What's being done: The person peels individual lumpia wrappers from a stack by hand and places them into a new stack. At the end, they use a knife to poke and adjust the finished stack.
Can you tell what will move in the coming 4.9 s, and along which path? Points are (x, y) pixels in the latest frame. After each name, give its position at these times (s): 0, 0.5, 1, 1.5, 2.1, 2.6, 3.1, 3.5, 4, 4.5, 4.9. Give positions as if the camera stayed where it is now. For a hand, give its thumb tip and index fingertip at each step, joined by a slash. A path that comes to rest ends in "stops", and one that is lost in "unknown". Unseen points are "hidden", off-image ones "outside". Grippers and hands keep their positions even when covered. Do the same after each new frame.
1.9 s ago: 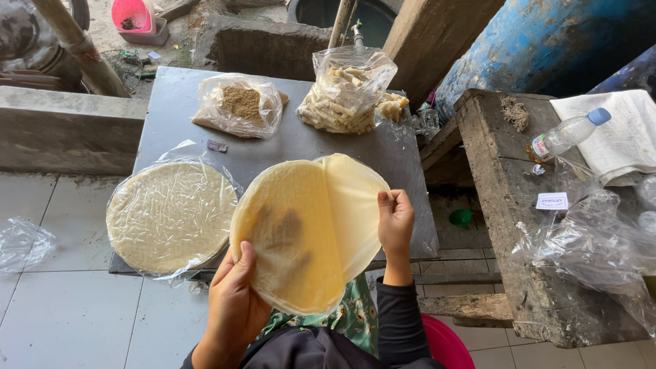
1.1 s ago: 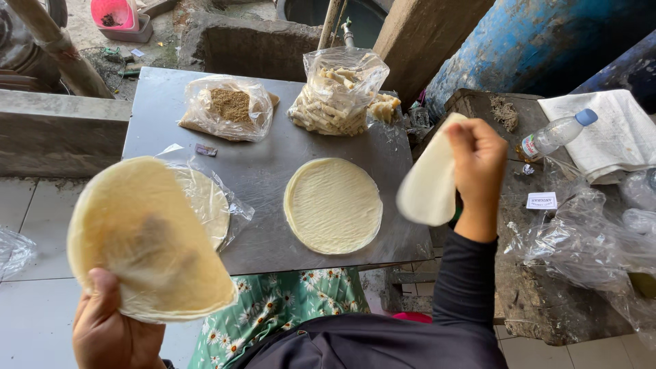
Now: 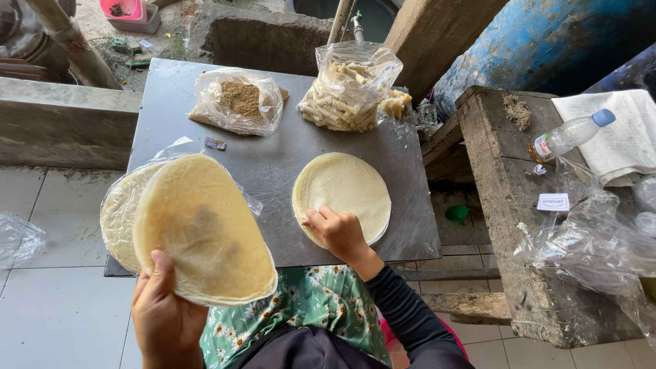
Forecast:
thin stack of lumpia wrappers: (203, 232) (251, 218) (275, 210) (278, 219) (276, 226) (143, 232) (154, 231) (175, 227) (190, 226) (239, 222) (262, 218)
single lumpia wrapper: hidden hidden hidden (297, 225) (356, 197) (404, 179) (339, 193) stops
left hand: (153, 254)/(170, 228) (228, 232)/(245, 209) (284, 235)/(279, 207) (272, 233)/(281, 211) (235, 249)/(246, 224) (104, 272)/(107, 237) (118, 266)/(120, 236) (140, 258)/(144, 228) (156, 255)/(164, 225) (218, 240)/(224, 217) (243, 233)/(249, 212)
right hand: (303, 223)/(310, 215) (298, 252)/(299, 232) (293, 240)/(292, 240) (291, 229)/(298, 218) (382, 172)/(378, 189) (448, 142)/(437, 153) (309, 205)/(310, 198) (317, 206)/(324, 202) (317, 223)/(317, 214) (309, 232)/(315, 220) (315, 234)/(316, 217)

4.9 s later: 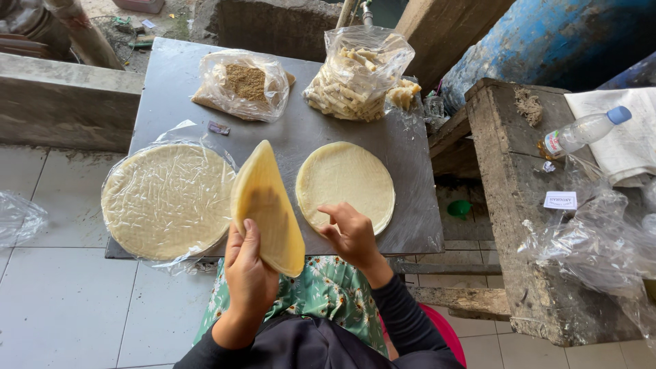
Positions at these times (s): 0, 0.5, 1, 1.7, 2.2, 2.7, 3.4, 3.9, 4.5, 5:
thin stack of lumpia wrappers: (266, 208) (301, 197) (294, 204) (307, 219) (300, 225) (284, 226) (137, 255) (154, 253) (210, 241) (275, 211)
single lumpia wrapper: hidden hidden hidden hidden (314, 227) (340, 204) (442, 189) (347, 192) (345, 191) (351, 187)
left hand: (248, 223)/(254, 202) (289, 226)/(285, 196) (296, 229)/(293, 212) (309, 231)/(297, 201) (305, 233)/(280, 196) (263, 235)/(258, 209) (91, 251)/(112, 223) (114, 245)/(130, 222) (189, 232)/(190, 211) (292, 225)/(279, 199)
right hand: (320, 226)/(321, 210) (300, 244)/(310, 211) (314, 241)/(315, 221) (327, 226)/(322, 229) (313, 230)/(310, 217) (365, 183)/(362, 197) (465, 133)/(450, 158) (322, 186)/(339, 192) (305, 202)/(315, 202) (314, 232)/(311, 214)

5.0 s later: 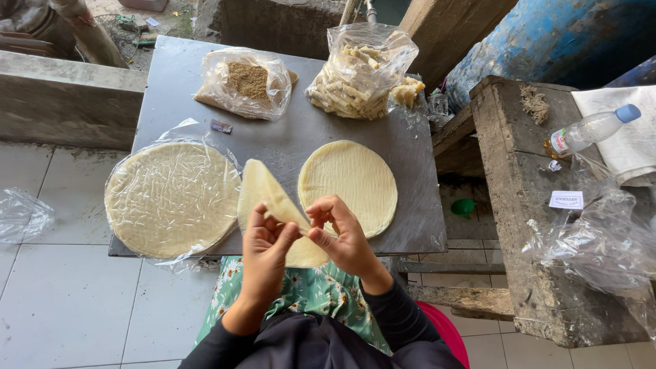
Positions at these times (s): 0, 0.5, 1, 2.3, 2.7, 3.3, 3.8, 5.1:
thin stack of lumpia wrappers: (275, 210) (281, 215) (285, 235) (168, 255) (178, 253) (180, 251) (178, 254) (189, 251)
single lumpia wrapper: hidden (316, 222) (332, 217) (353, 188) (347, 191) stops
left hand: (292, 225)/(279, 199) (315, 242)/(302, 212) (255, 253)/(268, 218) (117, 254)/(135, 235) (124, 249)/(145, 226) (135, 249)/(155, 217) (136, 250)/(148, 205) (151, 247)/(160, 197)
right hand: (314, 232)/(311, 214) (327, 211)/(320, 215) (354, 203)/(341, 215) (330, 185)/(334, 179) (314, 205)/(317, 191) (320, 222)/(324, 213) (327, 217)/(329, 214) (326, 222)/(326, 219)

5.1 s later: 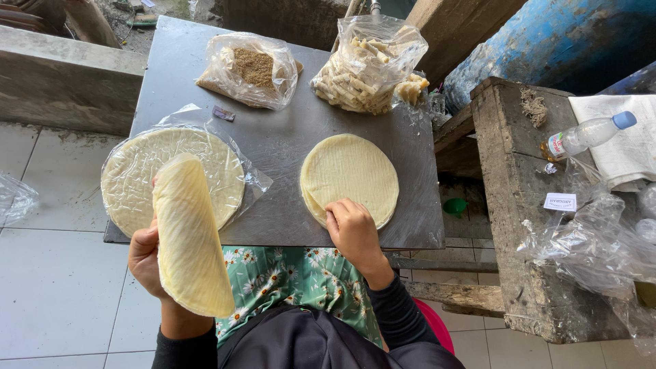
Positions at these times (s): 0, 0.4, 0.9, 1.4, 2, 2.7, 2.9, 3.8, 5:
thin stack of lumpia wrappers: (191, 236) (222, 230) (295, 209) (282, 211) (288, 222) (164, 255) (174, 249) (197, 248) (214, 247)
single lumpia wrapper: hidden hidden hidden (327, 222) (357, 210) (416, 149) (358, 183) (352, 181) (347, 185)
left hand: (152, 230)/(162, 180) (205, 229)/(197, 179) (305, 225)/(288, 196) (317, 235)/(295, 205) (244, 241)/(263, 199) (122, 256)/(131, 248) (130, 253)/(136, 241) (157, 244)/(164, 200) (178, 246)/(188, 183)
right hand: (328, 213)/(328, 210) (321, 217)/(323, 213) (315, 245)/(318, 220) (328, 219)/(324, 221) (391, 181)/(379, 186) (373, 155)/(371, 151) (324, 185)/(328, 183) (314, 210)/(316, 202) (322, 218)/(324, 212)

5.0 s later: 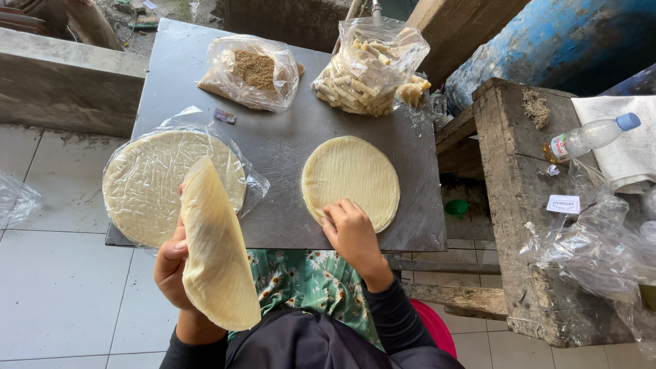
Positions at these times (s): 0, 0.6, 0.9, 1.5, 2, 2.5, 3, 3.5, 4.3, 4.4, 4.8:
thin stack of lumpia wrappers: (216, 246) (232, 231) (286, 208) (310, 215) (279, 225) (254, 249) (277, 288) (308, 284) (225, 262) (182, 259) (192, 246)
single lumpia wrapper: hidden hidden hidden (341, 214) (361, 225) (345, 242) (324, 268) (366, 281) (469, 189) (464, 157) (350, 177)
left hand: (180, 245)/(191, 181) (221, 237)/(211, 182) (309, 227)/(288, 196) (292, 239)/(298, 205) (227, 235)/(244, 215) (204, 248)/(223, 234) (211, 275)/(244, 261) (310, 311)/(313, 259) (191, 277)/(199, 258) (165, 275)/(170, 256) (177, 258)/(186, 237)
right hand: (324, 218)/(326, 212) (317, 222)/(325, 210) (318, 245)/(319, 221) (359, 205)/(348, 203) (400, 211)/(387, 206) (388, 222)/(379, 227) (317, 252)/(298, 250) (385, 252)/(379, 250) (512, 167)/(507, 163) (468, 142)/(468, 139) (341, 212)/(333, 202)

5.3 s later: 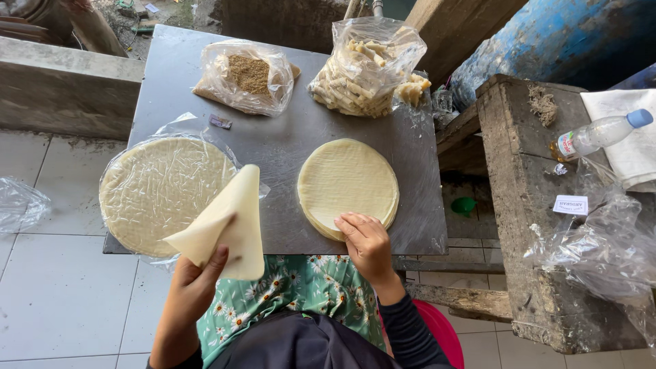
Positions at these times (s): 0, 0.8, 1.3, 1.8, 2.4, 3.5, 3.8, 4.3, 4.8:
thin stack of lumpia wrappers: (226, 228) (313, 223) (390, 197) (349, 198) (351, 192) stops
single lumpia wrapper: (348, 188) (376, 177) (376, 177) hidden hidden hidden hidden hidden hidden
left hand: (221, 247)/(226, 223) (313, 262)/(326, 250) (349, 201)/(348, 188) (321, 170)/(326, 137) (323, 166)/(315, 135) (321, 177)/(315, 145) (321, 178)/(316, 144) (344, 153)/(354, 135) (351, 195)/(367, 163)
right hand: (344, 229)/(338, 219) (371, 247)/(355, 216) (412, 212)/(415, 201) (376, 173)/(384, 163) (392, 167)/(397, 158) (384, 176)/(393, 169) (377, 177)/(385, 173) (383, 171)/(386, 166) (384, 169)/(392, 157)

